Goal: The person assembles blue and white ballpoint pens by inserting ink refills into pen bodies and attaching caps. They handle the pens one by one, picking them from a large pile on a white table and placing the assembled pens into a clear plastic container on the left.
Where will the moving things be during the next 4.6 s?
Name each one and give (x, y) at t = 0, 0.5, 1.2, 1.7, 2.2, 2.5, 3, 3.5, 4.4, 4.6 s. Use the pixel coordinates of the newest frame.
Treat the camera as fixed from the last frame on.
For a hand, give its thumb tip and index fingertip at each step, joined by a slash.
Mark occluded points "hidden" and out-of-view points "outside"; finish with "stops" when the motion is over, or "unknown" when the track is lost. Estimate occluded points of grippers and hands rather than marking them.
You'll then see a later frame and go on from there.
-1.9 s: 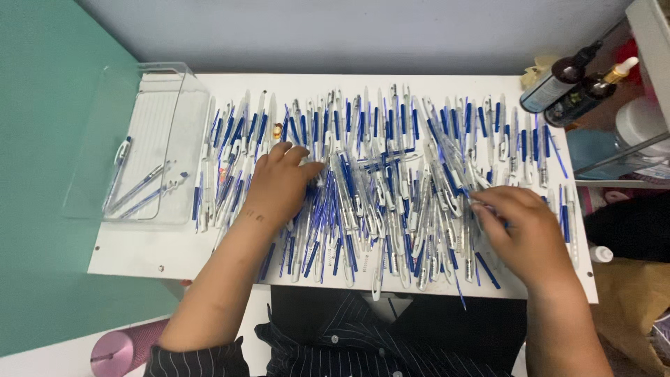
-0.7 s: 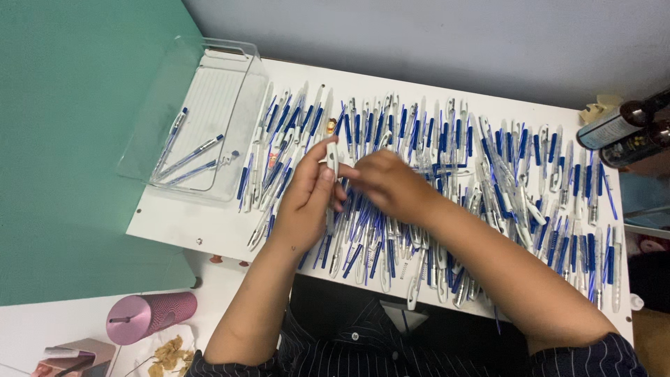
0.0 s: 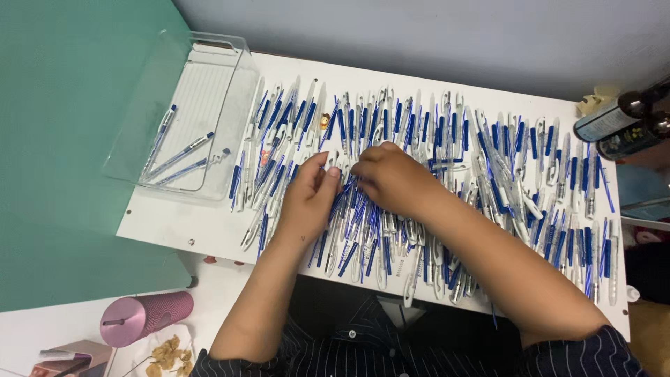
clear pen barrel with white clip: (332, 171) (313, 178) (350, 185) (363, 168) (360, 156) (383, 171) (404, 206) (421, 238) (416, 244) (399, 243)
thin blue ink refill: hidden hidden hidden (425, 169) (439, 172) (423, 185) (463, 181) (461, 223) (500, 217) (487, 217)
left hand: (333, 170)/(334, 157) (329, 185)/(323, 166) (346, 197)/(348, 193) (351, 175)/(353, 171) (354, 167)/(357, 158) (404, 186)/(406, 183) (438, 227)/(437, 191) (434, 249)/(446, 233) (432, 253)/(451, 230) (414, 251)/(431, 228)
right hand: (363, 185)/(358, 176) (363, 182)/(356, 182) (396, 162)/(390, 158) (440, 169)/(433, 162) (452, 175)/(450, 170) (418, 198)/(415, 192) (450, 193)/(456, 191) (462, 232)/(459, 223) (491, 222)/(490, 210) (479, 218)/(478, 210)

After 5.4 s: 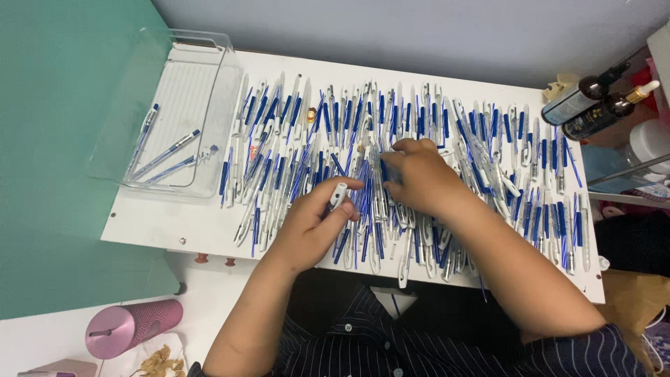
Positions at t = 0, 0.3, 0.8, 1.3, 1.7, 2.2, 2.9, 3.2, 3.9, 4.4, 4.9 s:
clear pen barrel with white clip: (336, 201) (350, 201) (390, 212) (414, 234) (410, 238) (403, 236) (402, 227) (401, 234) (406, 239) (423, 217) (431, 208)
dark blue pen end cap: (385, 171) (383, 167) (434, 168) (450, 182) (449, 184) (427, 200) (434, 193) (437, 190) (443, 200) (459, 186) (462, 183)
left hand: (350, 204)/(362, 185) (362, 207)/(375, 187) (398, 220)/(416, 204) (425, 228)/(447, 223) (412, 212)/(433, 212) (406, 205)/(428, 209) (403, 208)/(422, 207) (402, 207)/(425, 214) (412, 211)/(435, 221) (415, 223)/(438, 220) (424, 220)/(449, 213)
right hand: (391, 187)/(386, 158) (385, 179)/(383, 159) (420, 169)/(421, 163) (435, 188)/(427, 201) (452, 166)/(448, 163) (421, 177)/(417, 188) (433, 179)/(422, 198) (438, 166)/(443, 190) (448, 182)/(429, 184) (464, 167)/(462, 192) (468, 173)/(457, 174)

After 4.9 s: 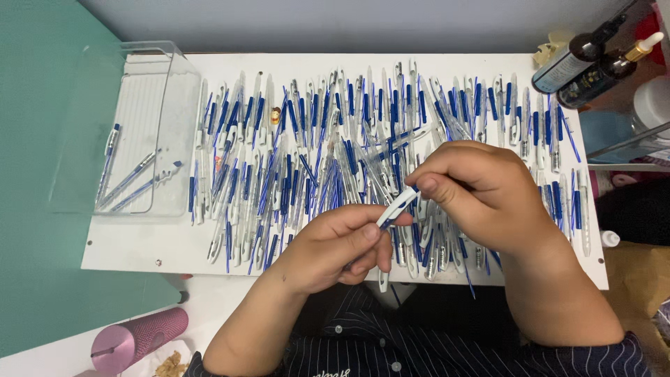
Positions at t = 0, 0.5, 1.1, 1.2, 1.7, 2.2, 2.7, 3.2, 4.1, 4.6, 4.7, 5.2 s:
clear pen barrel with white clip: (381, 222) (387, 218) (381, 222) (379, 223) (359, 217) (373, 223) (235, 180) (132, 148) stops
left hand: (379, 233)/(409, 220) (384, 227)/(412, 219) (380, 231)/(407, 221) (378, 231)/(405, 221) (357, 214)/(386, 209) (370, 228)/(400, 213) (159, 171)/(153, 146) (229, 176)/(230, 145) (343, 187)/(339, 190) (335, 183)/(352, 175) (336, 178)/(351, 176) (330, 171)/(356, 164)
right hand: (418, 180)/(410, 180) (422, 171)/(433, 193) (415, 194)/(399, 184) (410, 203)/(394, 183) (442, 169)/(420, 143) (404, 214)/(378, 193) (599, 145)/(601, 116) (443, 200)/(432, 176) (396, 186)/(393, 168) (408, 189)/(405, 174) (404, 201)/(398, 186) (386, 268)/(394, 273)

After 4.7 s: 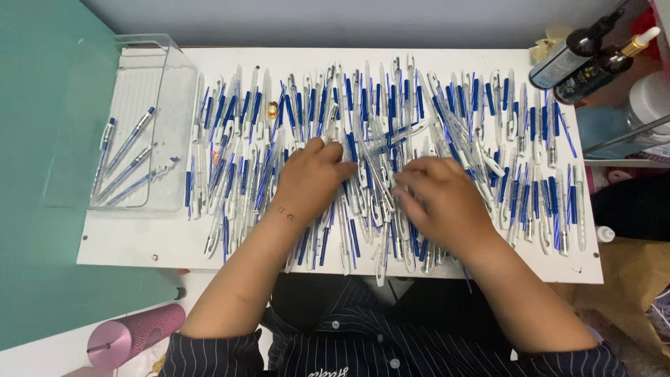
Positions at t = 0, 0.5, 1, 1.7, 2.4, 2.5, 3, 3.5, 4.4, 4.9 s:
clear pen barrel with white clip: hidden hidden (351, 180) (354, 200) (335, 199) (337, 199) (343, 202) (320, 195) (334, 201) (348, 216)
left hand: (334, 173)/(349, 171) (328, 165)/(353, 158) (346, 198)/(348, 180) (343, 210)/(348, 194) (331, 208)/(333, 192) (331, 210)/(331, 194) (338, 214)/(338, 196) (310, 213)/(314, 194) (327, 229)/(328, 206) (335, 228)/(343, 209)
right hand: (401, 195)/(396, 181) (383, 263)/(392, 268) (388, 259)/(392, 264) (415, 204)/(389, 188) (386, 210)/(352, 179) (381, 212)/(357, 176) (387, 191)/(383, 178) (376, 244)/(361, 237) (369, 279)/(361, 268) (533, 218)/(525, 218)

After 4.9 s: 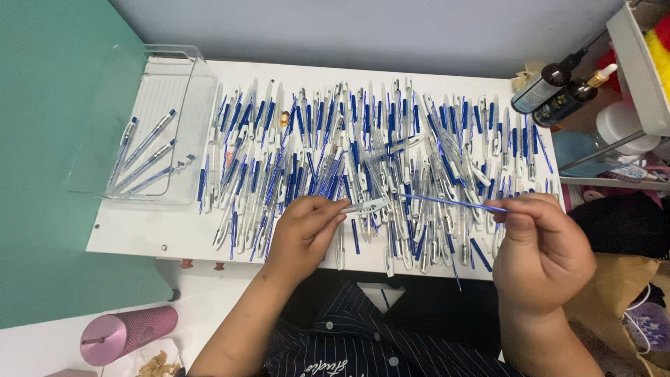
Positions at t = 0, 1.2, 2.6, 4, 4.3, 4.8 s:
clear pen barrel with white clip: (353, 208) (342, 216) (317, 198) (408, 161) (402, 158) (409, 168)
thin blue ink refill: (457, 203) (423, 216) hidden hidden hidden hidden
left hand: (340, 220)/(348, 202) (326, 226)/(337, 208) (304, 220)/(315, 205) (402, 164)/(410, 159) (398, 162)/(407, 157) (406, 172)/(416, 160)
right hand: (514, 207)/(507, 208) (478, 208)/(471, 208) (357, 239)/(344, 237) (448, 146)/(439, 155) (438, 144)/(419, 131) (446, 158)/(438, 157)

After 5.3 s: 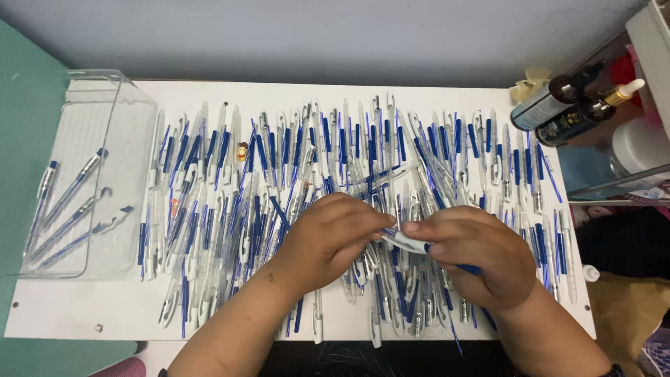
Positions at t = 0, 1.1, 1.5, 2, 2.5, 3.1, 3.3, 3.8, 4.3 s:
clear pen barrel with white clip: (387, 235) (382, 214) (385, 219) (386, 222) (385, 221) (389, 227) stops
dark blue pen end cap: (459, 263) (429, 178) (418, 189) (426, 192) (426, 191) (429, 202) (428, 202) hidden hidden
left hand: (381, 231)/(394, 221) (378, 226)/(390, 220) (383, 231)/(394, 223) (380, 231)/(393, 227) (377, 228)/(392, 230) (382, 235)/(392, 238) stops
right hand: (438, 251)/(428, 256) (428, 196)/(424, 150) (418, 203)/(403, 178) (433, 181)/(431, 183) (436, 181)/(428, 183) (431, 181)/(430, 206) (431, 180)/(430, 207) (424, 184)/(418, 210) (431, 179)/(421, 207)

